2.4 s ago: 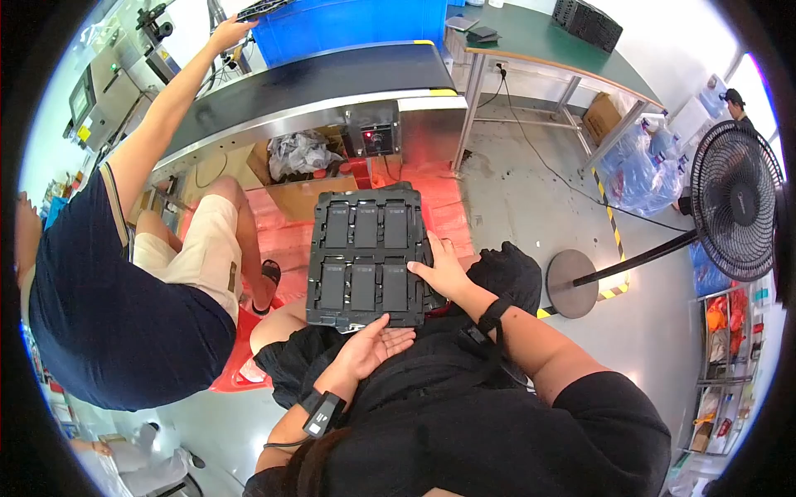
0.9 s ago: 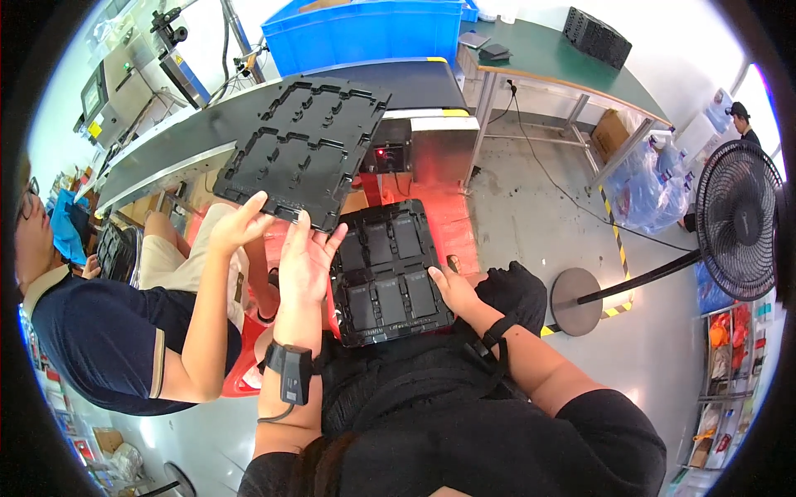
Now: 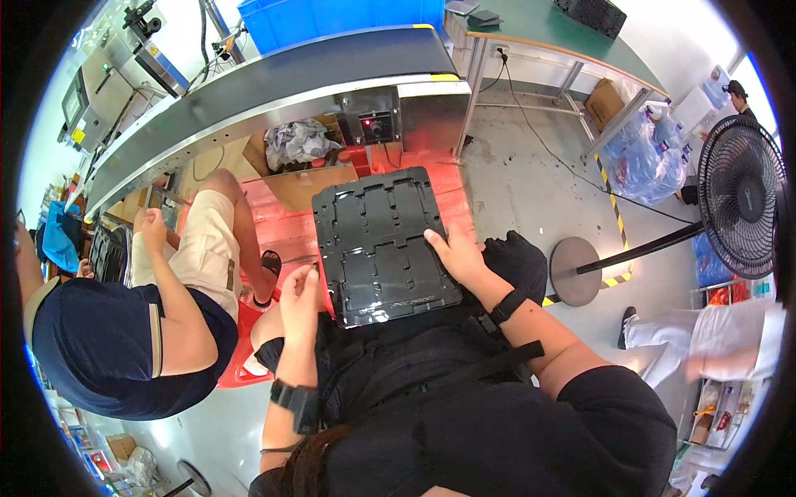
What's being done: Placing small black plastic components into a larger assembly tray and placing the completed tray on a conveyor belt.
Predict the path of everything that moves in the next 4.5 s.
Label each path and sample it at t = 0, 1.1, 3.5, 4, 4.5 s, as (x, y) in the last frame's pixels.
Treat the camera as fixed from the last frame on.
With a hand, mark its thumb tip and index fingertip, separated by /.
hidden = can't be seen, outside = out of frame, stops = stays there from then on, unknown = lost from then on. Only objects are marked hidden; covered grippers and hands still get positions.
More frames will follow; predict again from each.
left hand: (318, 275)/(317, 270) (340, 282)/(326, 268) unknown
right hand: (427, 235)/(446, 235) (395, 252)/(420, 240) (717, 323)/(677, 262) (706, 413)/(680, 441) unknown

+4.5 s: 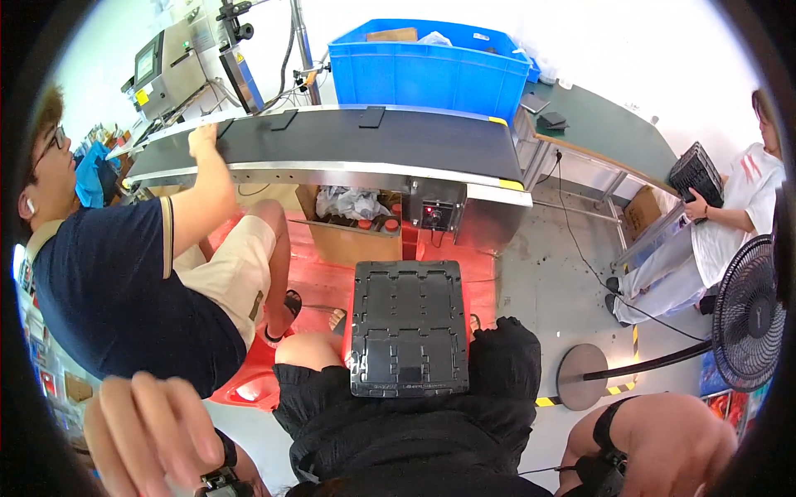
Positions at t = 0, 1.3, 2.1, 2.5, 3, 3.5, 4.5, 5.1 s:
small black rectangular component: (372, 118) (495, 138) (418, 291) (406, 296) stops
small black rectangular component: (284, 121) (394, 127) (388, 269) (379, 296) stops
small black rectangular component: (221, 128) (221, 128) (221, 128) (221, 128) (221, 128) (486, 133) (442, 301) (437, 296)
small black rectangular component: hidden hidden (253, 126) (253, 126) (253, 126) (285, 146) (370, 201) (373, 295)

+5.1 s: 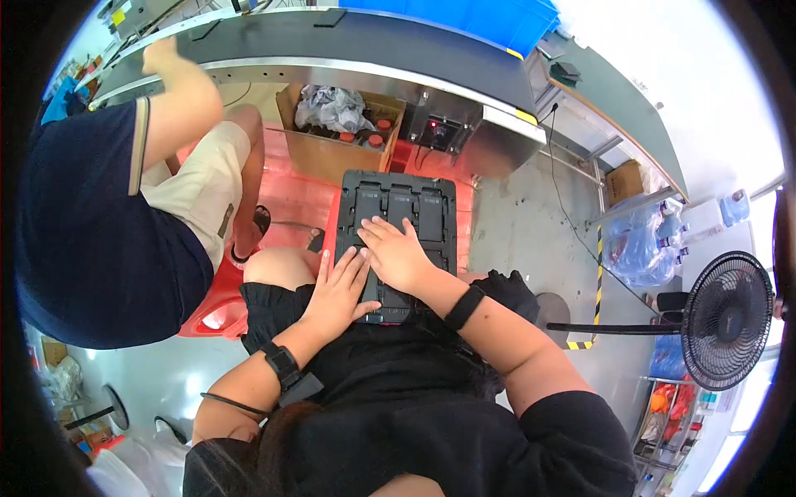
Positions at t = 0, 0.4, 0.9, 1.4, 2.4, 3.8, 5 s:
black plastic tray: hidden hidden (127, 45) (127, 45) (127, 45) (362, 173) (393, 244)
small black rectangular component: (366, 206) (362, 268) (362, 268) (362, 268) hidden hidden hidden
small black rectangular component: (328, 17) (328, 17) (328, 17) (461, 6) (426, 276) (431, 281) hidden
small black rectangular component: (205, 30) (205, 30) (205, 30) (306, 17) (403, 272) (397, 283) hidden
left hand: (376, 307)/(366, 260) (372, 316)/(365, 273) (333, 32)/(325, 16) (306, 22)/(286, 21) (395, 267)/(385, 275) (283, 212)/(286, 194) (218, 341)/(218, 339)
right hand: (372, 250)/(363, 226) (602, 55)/(587, 65) (433, 6)/(457, 19) (466, 33)/(481, 49) (424, 283)/(445, 290) (495, 245)/(466, 250) (471, 457)/(458, 449)

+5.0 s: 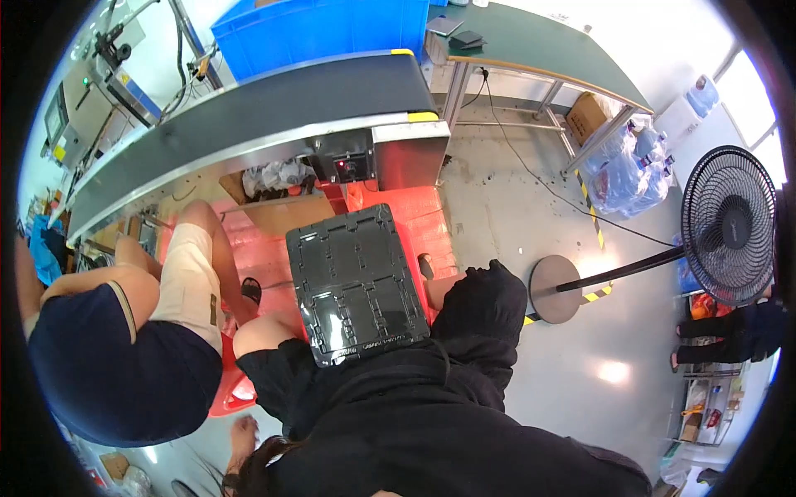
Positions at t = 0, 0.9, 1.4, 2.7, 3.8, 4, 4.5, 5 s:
left hand: (248, 416)/(248, 414) (274, 444)/(269, 443) (291, 465)/(286, 466) (359, 340)/(361, 325) (318, 309)/(295, 294) (318, 305)/(309, 290) (325, 308)/(315, 296) (314, 308)/(313, 305)
right hand: (515, 446)/(500, 442) (542, 426)/(547, 424) (573, 405)/(576, 401) (411, 320)/(425, 325) (391, 239)/(403, 231) (389, 238)/(403, 229) (397, 234)/(407, 216) (313, 68)/(309, 37)

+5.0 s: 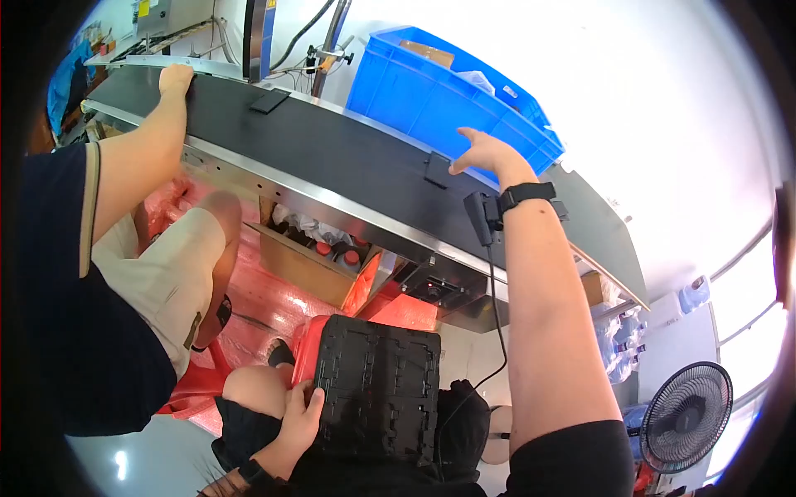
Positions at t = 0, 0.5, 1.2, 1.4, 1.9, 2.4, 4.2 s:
small black rectangular component: (438, 169) (488, 196) (387, 367) (380, 367) (388, 365) stops
small black rectangular component: (269, 101) hidden hidden hidden (354, 363) stops
left hand: (319, 392)/(311, 384) (340, 142)/(343, 136) (375, 168)/(370, 129) (390, 188)/(379, 146) (353, 384)/(369, 335) (356, 377)/(363, 350) (345, 365)/(344, 331)
right hand: (455, 173)/(461, 135) (491, 193)/(490, 182) (387, 360)/(383, 341) (372, 386)/(374, 352) (380, 396)/(379, 365) (544, 175)/(528, 171) (441, 351)/(436, 338)

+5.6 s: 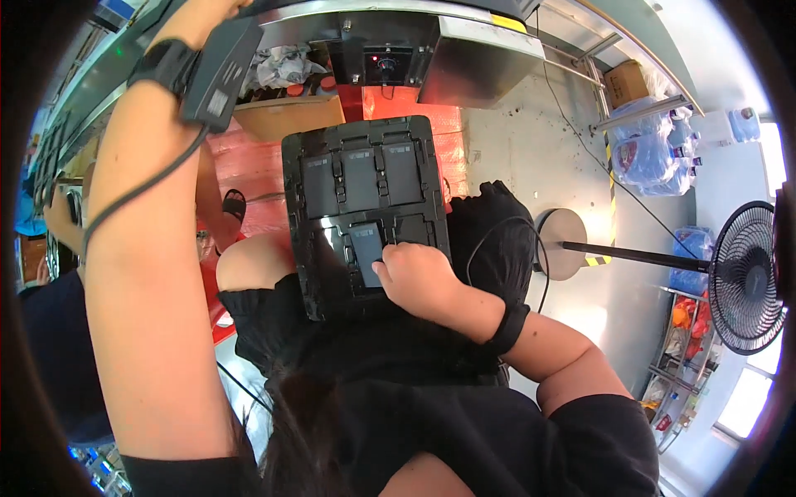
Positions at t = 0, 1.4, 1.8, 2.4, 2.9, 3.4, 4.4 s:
black plastic tray: (50, 162) (50, 162) (50, 162) (50, 162) (248, 16) (358, 252) (351, 230)
small black rectangular component: (368, 252) (367, 269) (367, 269) (367, 269) (367, 269) hidden hidden
small black rectangular component: hidden outside outside (413, 248) (403, 249) hidden hidden
left hand: (226, 49)/(220, 56) (325, 293)/(310, 303) (331, 289)/(315, 294) (201, 78)/(230, 103) (217, 54)/(227, 57) (283, 276)/(269, 257) (294, 239)/(286, 219)
right hand: (375, 266)/(396, 269) outside outside (419, 263)/(439, 271) (428, 296)/(414, 261) (405, 237)/(432, 194) (415, 182)/(427, 166)

